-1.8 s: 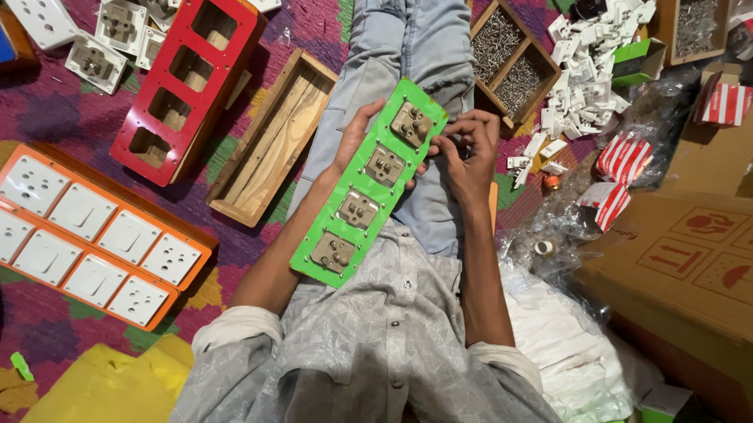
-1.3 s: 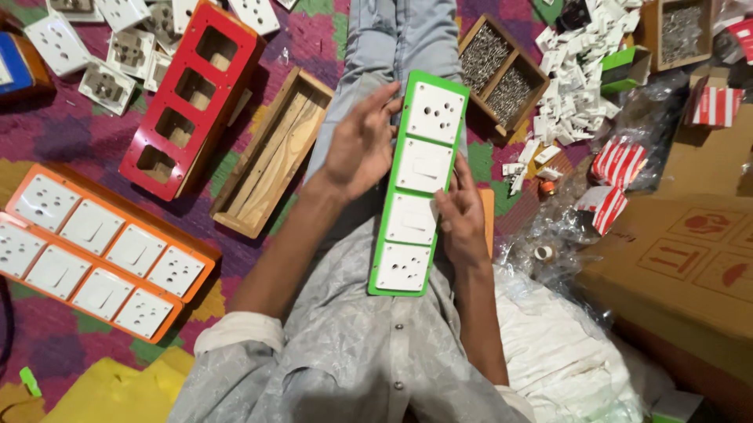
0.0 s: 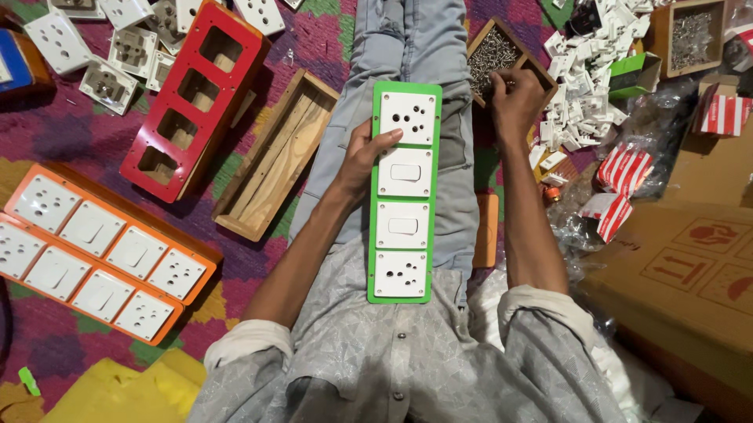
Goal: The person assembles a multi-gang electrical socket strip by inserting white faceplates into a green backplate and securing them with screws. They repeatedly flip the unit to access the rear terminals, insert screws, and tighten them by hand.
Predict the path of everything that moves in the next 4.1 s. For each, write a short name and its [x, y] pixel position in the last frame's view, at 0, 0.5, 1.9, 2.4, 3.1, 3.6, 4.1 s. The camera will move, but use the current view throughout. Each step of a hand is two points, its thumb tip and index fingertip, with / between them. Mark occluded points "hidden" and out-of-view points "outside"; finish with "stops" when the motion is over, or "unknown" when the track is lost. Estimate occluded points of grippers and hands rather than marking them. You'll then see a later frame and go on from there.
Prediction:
small metal screw: hidden [562, 82] [506, 104] [442, 159] hidden hidden hidden
left hand: [397, 133]/[407, 126] [399, 139]/[408, 129] [356, 139]/[407, 115] [369, 143]/[417, 116] [368, 139]/[418, 111] [372, 136]/[416, 112] [381, 140]/[414, 110]
right hand: [495, 73]/[499, 73] [560, 83]/[557, 91] [505, 113]/[509, 109] [449, 142]/[456, 142] [441, 147]/[458, 124] [447, 144]/[446, 128] [449, 156]/[439, 142]

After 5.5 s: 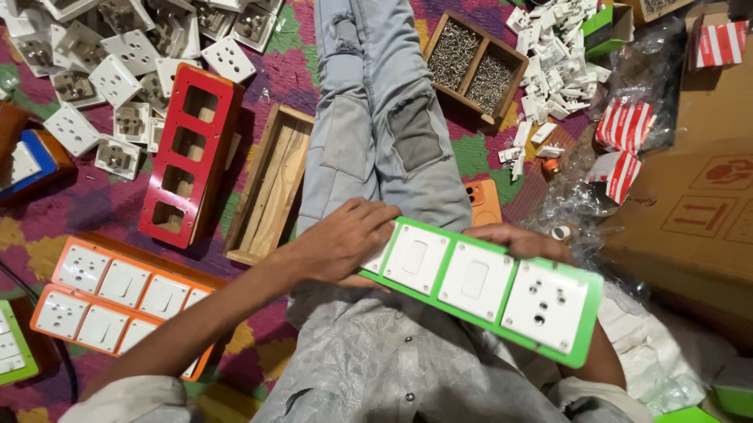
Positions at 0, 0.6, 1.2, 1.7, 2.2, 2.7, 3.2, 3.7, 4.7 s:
green socket plate with white switches: [476, 282] [376, 116] [372, 116] [372, 116] [374, 118] [373, 116] [366, 114] stops
left hand: [390, 291]/[394, 224] [349, 176]/[392, 169] [326, 163]/[396, 157] [328, 162]/[395, 156] [343, 163]/[393, 155] [352, 161]/[389, 157] [351, 163]/[383, 157] stops
right hand: [499, 243]/[452, 229] [482, 93]/[488, 81] [483, 92]/[487, 87] [486, 87]/[492, 85] [495, 93]/[491, 95] [470, 114]/[473, 110] [401, 174]/[398, 164] [397, 171]/[392, 161] [399, 190]/[398, 168]

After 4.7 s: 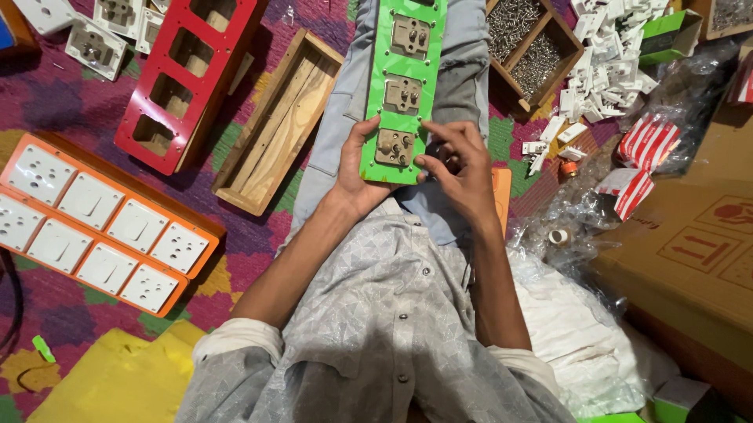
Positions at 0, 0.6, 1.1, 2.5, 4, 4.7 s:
green socket plate with white switches: [405, 68] [404, 67] [403, 67] [472, 104] [270, 123] [286, 110]
left hand: [373, 117]/[410, 121] [371, 115]/[410, 119] [367, 111]/[411, 114] [394, 163]/[326, 83] [306, 155]/[242, 108] [312, 143]/[254, 91]
right hand: [420, 161]/[425, 137] [419, 155]/[425, 140] [419, 160]/[422, 134] [602, 159]/[580, 128] [456, 110]/[429, 107] [450, 113]/[431, 109]

